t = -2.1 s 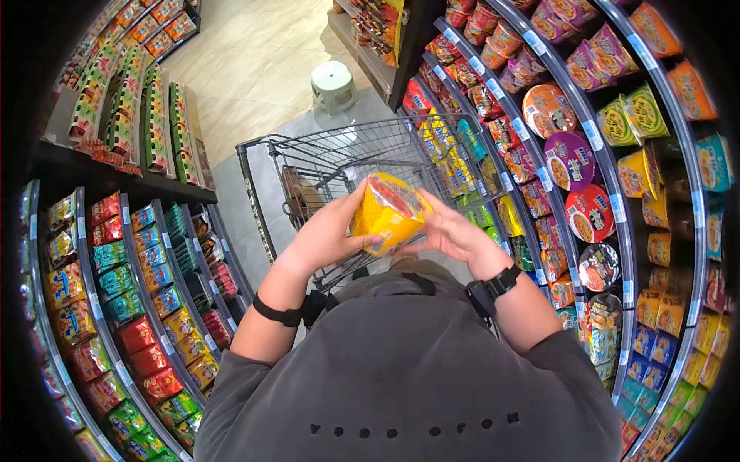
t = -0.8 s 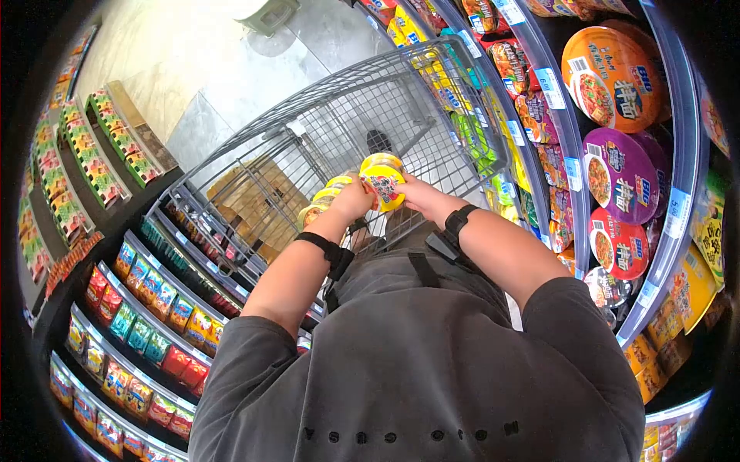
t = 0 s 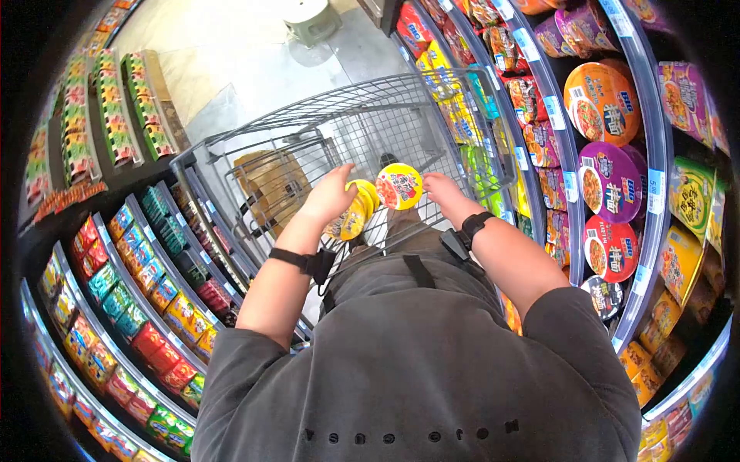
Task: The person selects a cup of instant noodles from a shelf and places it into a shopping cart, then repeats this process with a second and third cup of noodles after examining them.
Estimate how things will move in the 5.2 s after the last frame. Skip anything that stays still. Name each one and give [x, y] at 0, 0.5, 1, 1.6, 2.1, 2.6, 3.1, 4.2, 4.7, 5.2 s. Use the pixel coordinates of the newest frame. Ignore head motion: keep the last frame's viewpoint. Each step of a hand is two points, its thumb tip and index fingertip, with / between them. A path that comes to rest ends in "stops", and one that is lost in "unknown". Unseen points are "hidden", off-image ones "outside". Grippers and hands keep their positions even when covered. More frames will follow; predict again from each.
yellow tomato noodle cup: [681, 259] [681, 259] [681, 259] [681, 259] [681, 259] [681, 259] [681, 259] [656, 339] [590, 401] [581, 379]
left hand: [354, 187]/[350, 165] [249, 268]/[243, 247] [282, 296]/[282, 273] [372, 301]/[373, 276] [508, 308]/[517, 286] [531, 300]/[540, 279] [650, 277]/[672, 268] [655, 344]/[671, 332] [592, 397]/[604, 395] [570, 383]/[592, 375]
right hand: [421, 182]/[418, 177] [407, 209]/[406, 200] [432, 276]/[435, 266] [502, 306]/[503, 297] [562, 351]/[564, 344] [570, 347]/[568, 343] [621, 356]/[625, 346] [623, 384]/[644, 362] [558, 432]/[576, 417] [559, 413]/[575, 391]

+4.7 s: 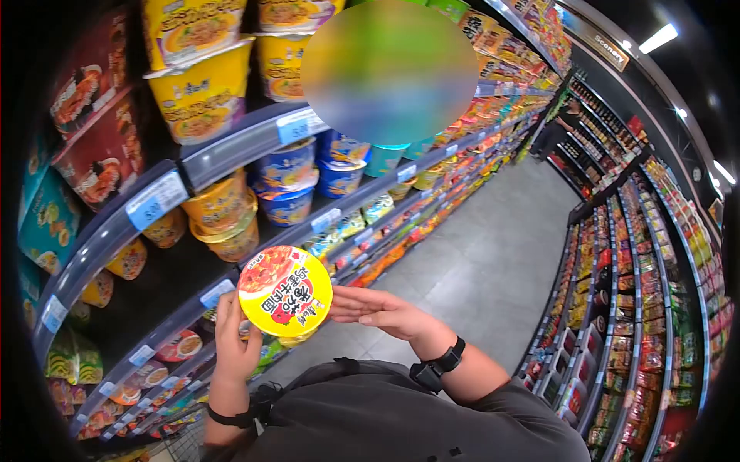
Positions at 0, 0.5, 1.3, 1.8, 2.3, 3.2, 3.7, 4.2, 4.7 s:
yellow tomato noodle cup: [284, 292] [260, 343] outside outside outside outside stops
left hand: [256, 324]/[249, 290] [254, 385]/[231, 355] outside outside outside outside outside outside outside
right hand: [361, 322]/[331, 287] [325, 344]/[290, 324] outside outside outside outside outside outside outside

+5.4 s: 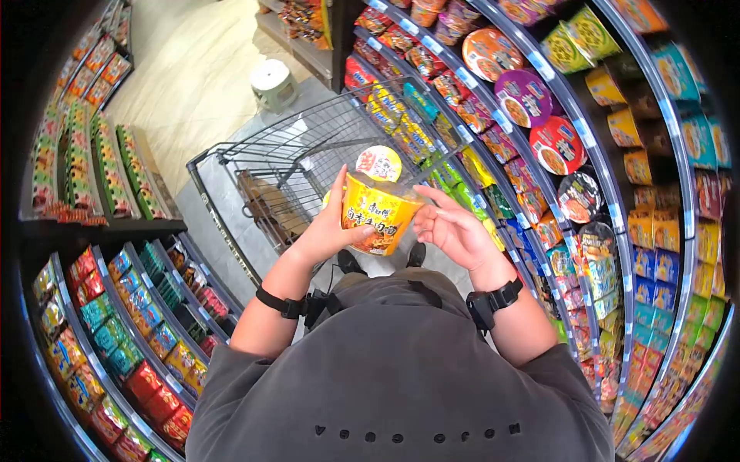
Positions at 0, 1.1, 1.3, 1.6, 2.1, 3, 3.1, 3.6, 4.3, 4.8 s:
golden yellow beef noodle cup: [378, 215] [558, 264] [571, 258] [597, 247] [643, 200] [636, 188] stops
left hand: [373, 231]/[344, 168] [556, 281]/[556, 240] [557, 277]/[557, 245] [581, 266]/[589, 232] [621, 213]/[632, 183] [627, 198]/[636, 171] [624, 199]/[635, 170] [608, 213]/[630, 193] [528, 257]/[529, 227] [452, 266]/[445, 232]
right hand: [440, 208]/[416, 192] [570, 289]/[562, 267] [581, 290]/[576, 265] [601, 286]/[601, 258] [636, 253]/[649, 227] [632, 240]/[637, 221] [628, 253]/[632, 232] [612, 312]/[610, 298] [588, 292]/[584, 280] [555, 261]/[544, 250]

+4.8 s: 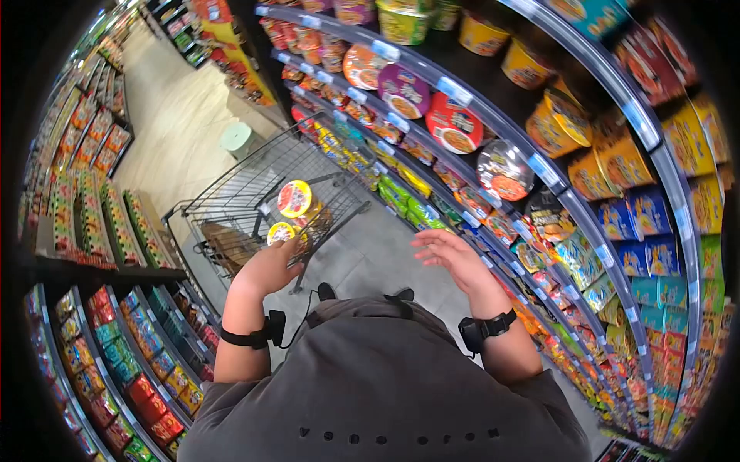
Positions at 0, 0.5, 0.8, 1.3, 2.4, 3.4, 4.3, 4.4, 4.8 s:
yellow tomato noodle cup: [296, 200] [296, 200] [296, 200] [296, 200] [288, 201] [219, 227] [396, 189] [422, 188] [469, 179]
left hand: [302, 268]/[296, 239] [224, 273]/[221, 250] [206, 269]/[203, 249] [221, 251]/[221, 235] [274, 208]/[278, 204] [212, 247]/[206, 204] [377, 226]/[380, 146] [400, 224]/[408, 147] [443, 215]/[452, 150]
right hand: [431, 245]/[418, 237] [302, 235]/[298, 230] [271, 229]/[268, 225] [291, 197]/[287, 200] [297, 196]/[300, 202] [236, 202]/[234, 205] [411, 238]/[405, 206] [438, 239]/[430, 207] [490, 238]/[489, 197]

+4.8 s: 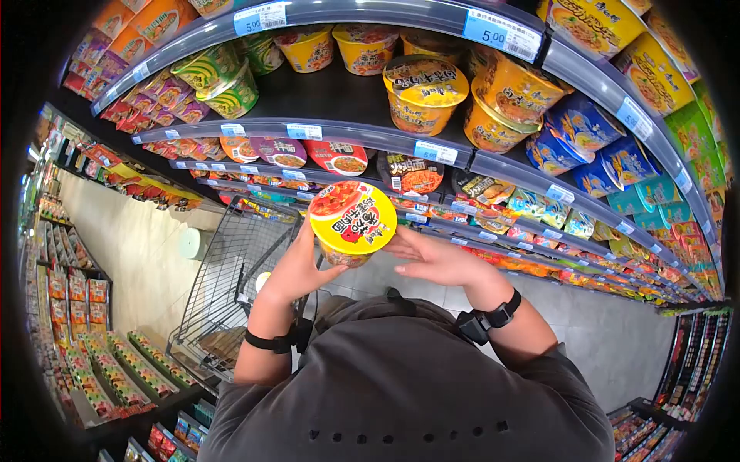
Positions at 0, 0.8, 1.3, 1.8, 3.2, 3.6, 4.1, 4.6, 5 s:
yellow tomato noodle cup: [351, 221] [327, 87] [336, 102] [346, 85] stops
left hand: [345, 269]/[319, 204] [327, 130]/[299, 83] [336, 118]/[331, 90] [325, 124]/[310, 84] [235, 361]/[229, 344] [214, 398]/[207, 383] [206, 412]/[198, 399] [205, 403]/[199, 392] [205, 371]/[203, 363]
right hand: [397, 272]/[381, 225] [369, 147]/[371, 89] [372, 143]/[380, 91] [389, 167]/[376, 131] [304, 306]/[297, 305] [253, 350]/[252, 348] [222, 369]/[223, 368] [221, 342]/[223, 343] [233, 318]/[236, 321]

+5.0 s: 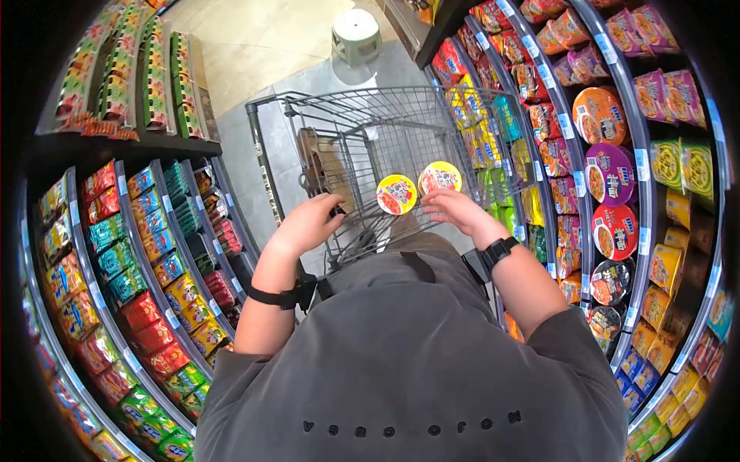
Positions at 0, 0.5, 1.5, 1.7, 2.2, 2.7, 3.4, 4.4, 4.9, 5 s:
yellow tomato noodle cup: [397, 194] [397, 194] [383, 184] [376, 188] [366, 252] [417, 268] [550, 280] [655, 241] [670, 211] [668, 210]
left hand: [341, 218]/[343, 201] [389, 193]/[386, 186] [368, 179]/[365, 163] [355, 193]/[350, 156] [361, 302]/[324, 211] [411, 326]/[392, 224] [540, 307]/[554, 269] [642, 272]/[668, 245] [662, 231]/[676, 206] [662, 230]/[676, 204]
right hand: [433, 198]/[424, 199] [410, 202]/[406, 203] [407, 185]/[399, 190] [414, 182]/[407, 194] [432, 278]/[404, 251] [475, 311]/[462, 271] [567, 327]/[570, 297] [645, 315]/[661, 282] [664, 277]/[681, 254] [663, 274]/[679, 252]

